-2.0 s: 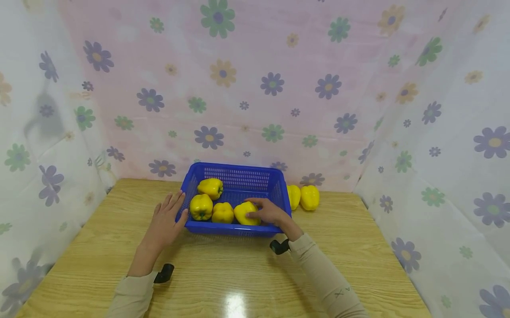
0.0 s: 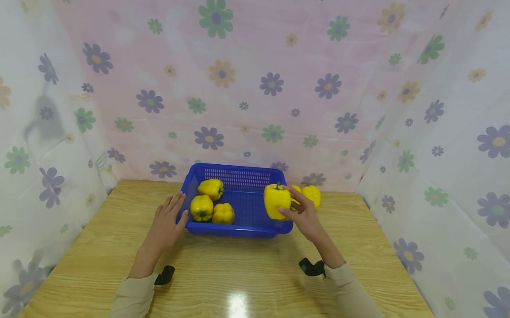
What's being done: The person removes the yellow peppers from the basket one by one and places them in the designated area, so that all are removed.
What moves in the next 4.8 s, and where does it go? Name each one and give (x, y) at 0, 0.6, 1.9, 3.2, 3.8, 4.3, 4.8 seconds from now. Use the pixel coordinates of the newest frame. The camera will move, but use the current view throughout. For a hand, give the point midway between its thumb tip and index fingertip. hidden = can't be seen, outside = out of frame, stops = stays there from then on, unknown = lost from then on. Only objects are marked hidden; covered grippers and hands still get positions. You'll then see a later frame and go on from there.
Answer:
yellow bell pepper: (277, 201) (299, 203) (336, 211) (333, 200) stops
right hand: (286, 198) (307, 201) (345, 206) (342, 194) (338, 193) (341, 193) (346, 195)

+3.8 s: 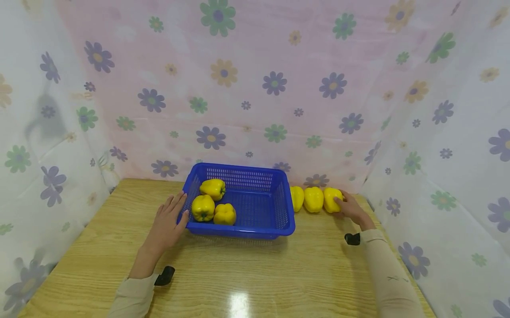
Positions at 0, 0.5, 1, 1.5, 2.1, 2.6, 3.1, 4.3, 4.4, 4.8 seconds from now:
right hand: (341, 194) (344, 195) (349, 197) (330, 208) (283, 218) (253, 209) (240, 205) (229, 210) stops

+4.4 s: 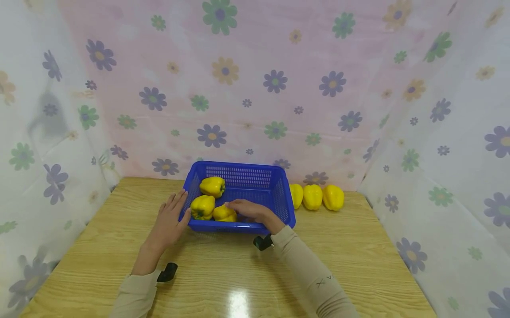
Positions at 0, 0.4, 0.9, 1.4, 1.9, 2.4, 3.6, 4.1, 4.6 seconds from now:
yellow bell pepper: (225, 213) (226, 211) (226, 211) (227, 212) (228, 212) (229, 212) (229, 211) (232, 207) (232, 204)
right hand: (230, 206) (232, 210) (230, 207) (232, 210) (232, 210) (233, 210) (234, 209) (237, 203) (237, 198)

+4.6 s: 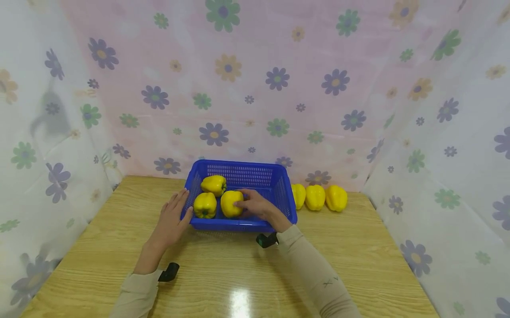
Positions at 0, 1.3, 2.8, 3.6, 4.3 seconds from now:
yellow bell pepper: (233, 204) (249, 205) (309, 217) (310, 222) (303, 220)
right hand: (238, 198) (258, 197) (320, 212) (319, 217) (312, 215)

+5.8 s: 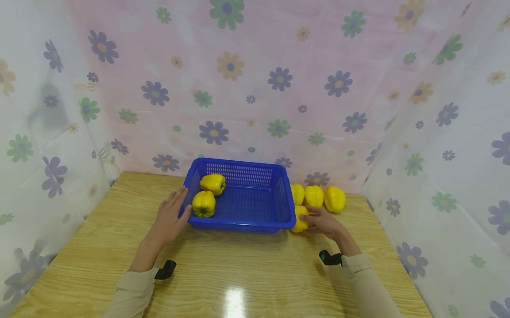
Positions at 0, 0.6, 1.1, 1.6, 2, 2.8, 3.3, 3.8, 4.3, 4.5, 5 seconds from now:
right hand: (307, 212) (312, 212) (311, 201) (289, 199) (264, 199) (234, 198) (221, 199) (214, 196) (213, 194) (211, 197) (222, 202)

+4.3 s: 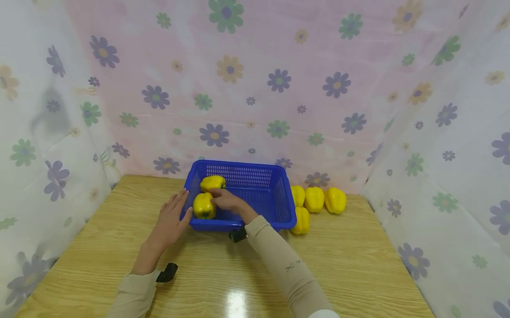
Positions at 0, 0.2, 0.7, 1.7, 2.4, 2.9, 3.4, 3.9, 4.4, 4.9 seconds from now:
yellow bell pepper: (204, 206) (204, 207) (211, 210) (212, 212) (206, 211) (211, 212) (215, 211) (215, 205) (216, 198) (228, 188)
right hand: (213, 196) (212, 199) (222, 204) (214, 209) (214, 210) (213, 208) (215, 206) (219, 198) (222, 189) (235, 180)

